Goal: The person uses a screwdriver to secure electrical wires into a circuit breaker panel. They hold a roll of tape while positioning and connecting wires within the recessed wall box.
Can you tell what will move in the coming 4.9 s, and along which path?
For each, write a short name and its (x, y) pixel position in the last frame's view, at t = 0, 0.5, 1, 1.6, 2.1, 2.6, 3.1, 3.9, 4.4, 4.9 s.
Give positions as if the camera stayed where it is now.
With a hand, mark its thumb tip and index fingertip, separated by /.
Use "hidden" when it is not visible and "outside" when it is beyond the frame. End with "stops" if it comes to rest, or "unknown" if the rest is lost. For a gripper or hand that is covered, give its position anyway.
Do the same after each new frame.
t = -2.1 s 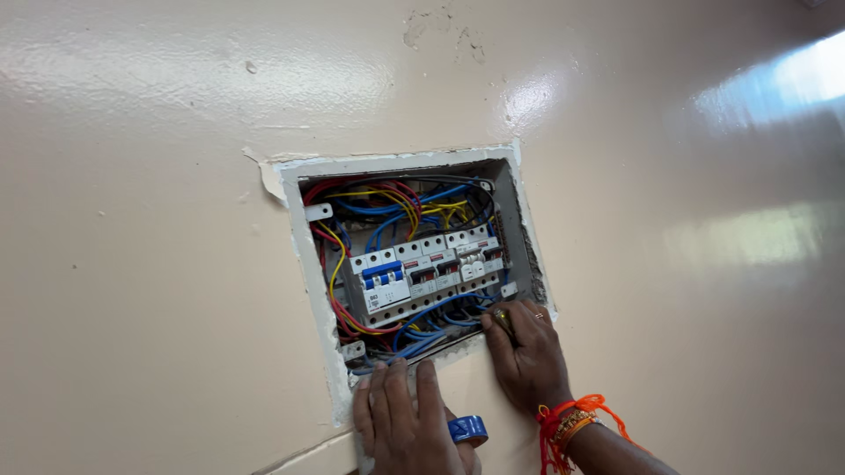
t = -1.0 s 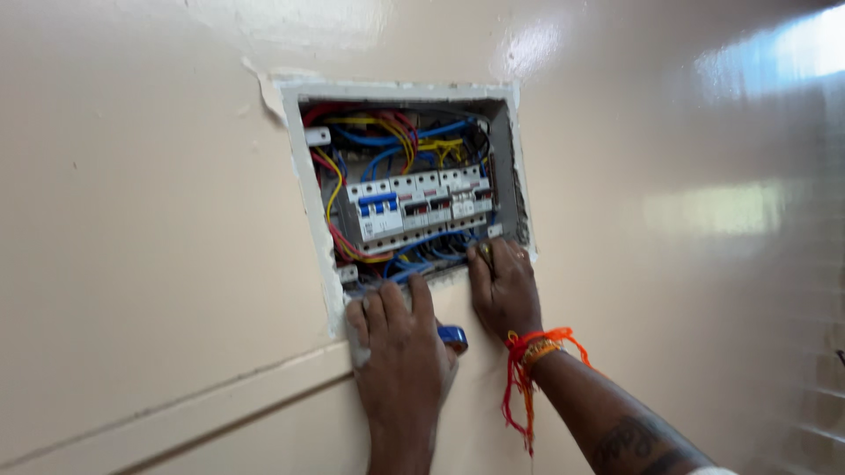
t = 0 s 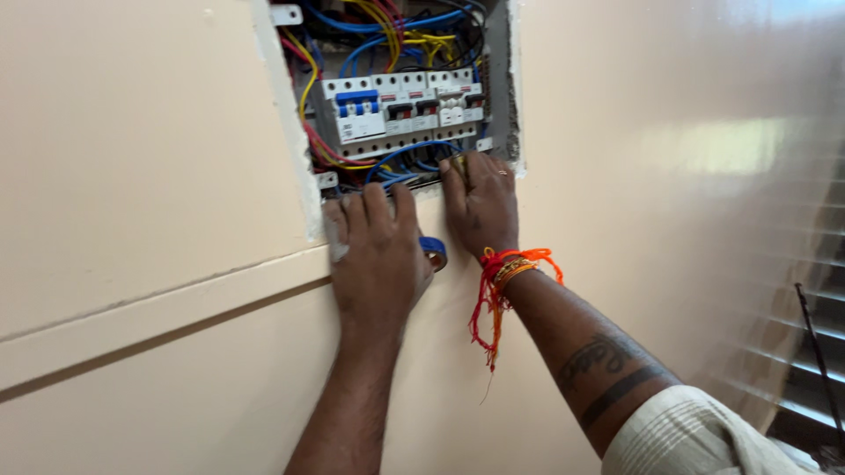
left hand: (402, 228)/(392, 200) (407, 238)/(389, 196) (406, 245)/(387, 194) (401, 235)/(383, 192) (407, 242)/(384, 194) (408, 241)/(385, 191) (407, 244)/(384, 192) (415, 237)/(393, 182) (421, 245)/(393, 177) (412, 238)/(392, 182)

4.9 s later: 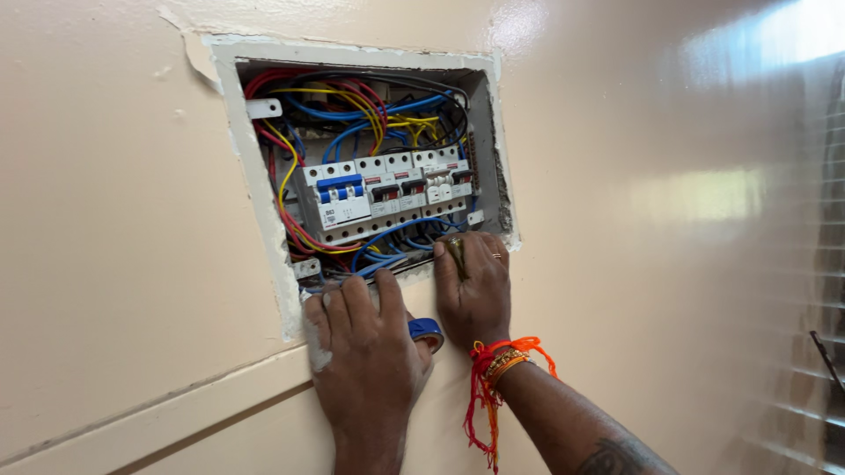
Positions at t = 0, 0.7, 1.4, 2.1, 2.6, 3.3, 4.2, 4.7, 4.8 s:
blue electrical tape roll: (425, 332) (424, 335) (422, 335) (421, 327) (445, 314) stops
left hand: (401, 333)/(374, 275) (415, 342)/(373, 274) (410, 346)/(373, 272) (425, 316)/(377, 244) (428, 273)/(395, 256) (428, 304)/(393, 252) (431, 317)/(396, 250) stops
right hand: (439, 246)/(444, 252) (439, 247)/(441, 250) (437, 247)/(442, 251) (431, 247)/(435, 250) (429, 252)/(434, 241) (429, 258)/(434, 245) stops

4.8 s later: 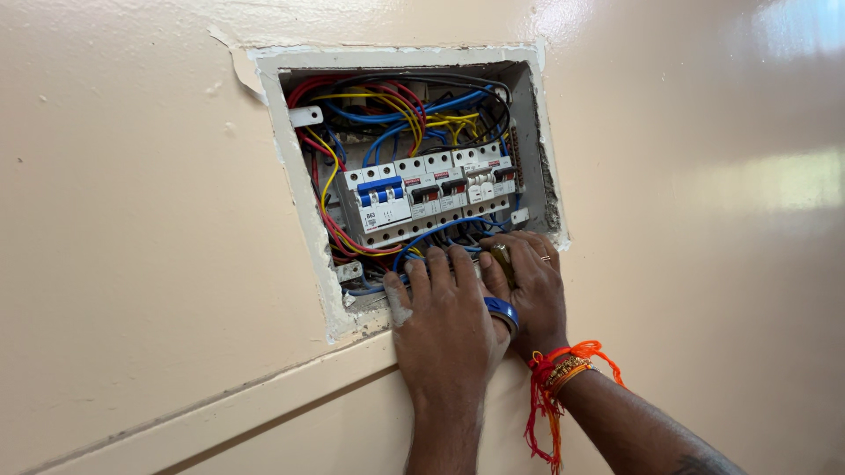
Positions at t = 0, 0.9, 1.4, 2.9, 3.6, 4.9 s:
yellow-handled screwdriver: (502, 257) (503, 258) (503, 258) (504, 256) (503, 254) (550, 219)
left hand: (483, 314)/(448, 245) (486, 314)/(451, 245) (488, 314)/(449, 246) (481, 267)/(435, 225) (481, 271)/(439, 253) (479, 285)/(445, 235)
right hand: (480, 256)/(487, 242) (482, 257)/(487, 244) (482, 256)/(488, 243) (483, 262)/(488, 240) (484, 259)/(491, 238) (544, 215)/(552, 208)

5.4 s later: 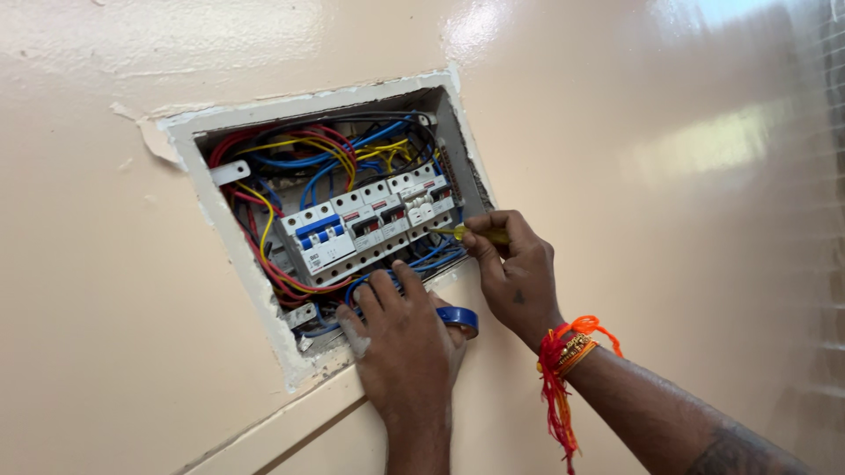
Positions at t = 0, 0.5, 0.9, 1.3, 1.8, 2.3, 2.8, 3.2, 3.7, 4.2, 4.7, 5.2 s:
yellow-handled screwdriver: (473, 234) (447, 223) (440, 228) (437, 228) (435, 226) (423, 229) (424, 231) (477, 214) (450, 217) (452, 219) stops
left hand: (434, 303)/(391, 265) (435, 304)/(389, 261) (447, 320)/(388, 262) (446, 318)/(389, 262) (443, 319)/(386, 261) (452, 326)/(384, 261) (448, 322)/(383, 259) (450, 317)/(388, 256) (451, 327)/(391, 259) (446, 323)/(393, 259) (441, 311)/(390, 257) (441, 308)/(389, 258)
right hand: (468, 232)/(474, 225) (439, 232)/(438, 217) (446, 237)/(459, 225) (443, 223)/(475, 233) (442, 238)/(446, 233) (446, 237)/(447, 230) (427, 237)/(449, 239) (464, 226)/(477, 212) (460, 232)/(451, 218) (449, 224)/(479, 234) (454, 225)/(487, 235) (452, 231)/(463, 231)

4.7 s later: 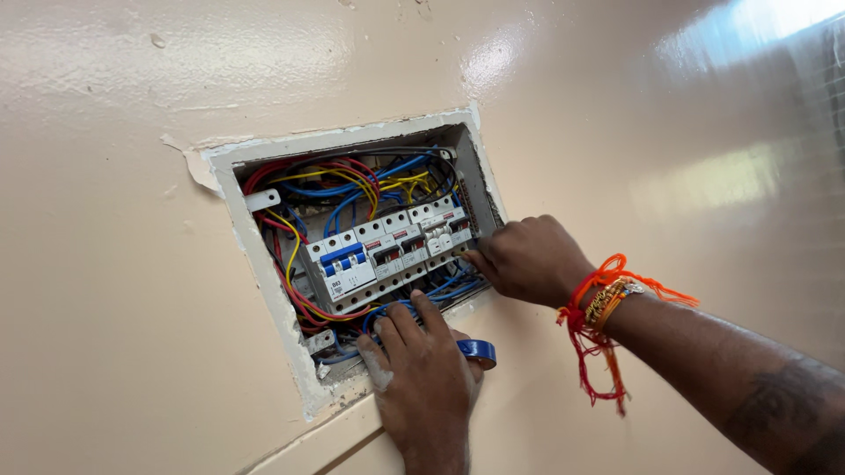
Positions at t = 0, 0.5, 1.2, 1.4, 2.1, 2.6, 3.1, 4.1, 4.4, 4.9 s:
yellow-handled screwdriver: (467, 252) (466, 257) (502, 252) (491, 251) (480, 245) (471, 248) (471, 251) (461, 289) (468, 300) (459, 306)
left hand: (460, 345)/(410, 290) (459, 343)/(409, 291) (462, 354)/(410, 291) (463, 349)/(408, 291) (465, 361)/(410, 293) (465, 360)/(408, 294) (466, 366)/(406, 296) (453, 348)/(406, 295) (462, 366)/(408, 293) (454, 348)/(404, 292)
right hand: (472, 258)/(505, 268) (470, 265)/(481, 265) (488, 258)/(489, 252) (484, 258)/(486, 252) (486, 263)/(491, 246) (480, 251)/(513, 265) (491, 256)/(492, 250) (445, 297)/(454, 294) (444, 306)/(449, 294) (450, 310)/(452, 288)

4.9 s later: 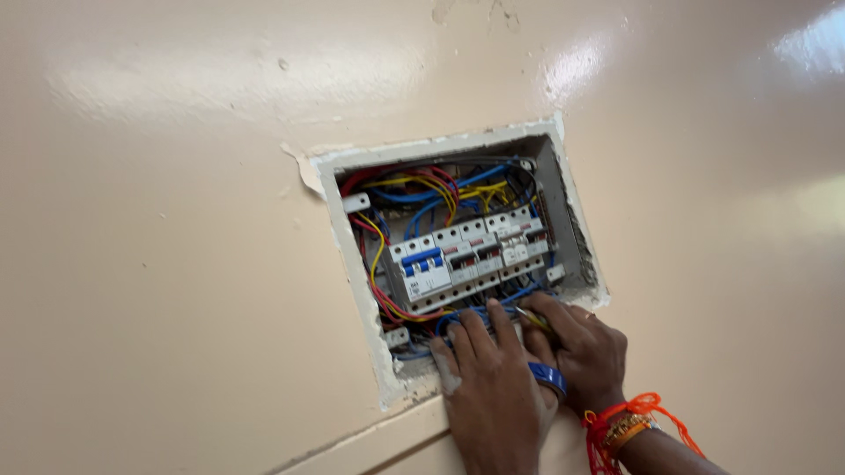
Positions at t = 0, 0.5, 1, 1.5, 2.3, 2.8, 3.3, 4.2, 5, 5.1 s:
yellow-handled screwdriver: (535, 319) (540, 325) (541, 326) (539, 328) (545, 331) stops
left hand: (527, 360)/(483, 299) (532, 386)/(487, 308) (530, 383)/(484, 303) (533, 375)/(490, 307) (528, 381)/(491, 305) (527, 369)/(492, 303) (514, 356)/(489, 308) (525, 361)/(490, 306) stops

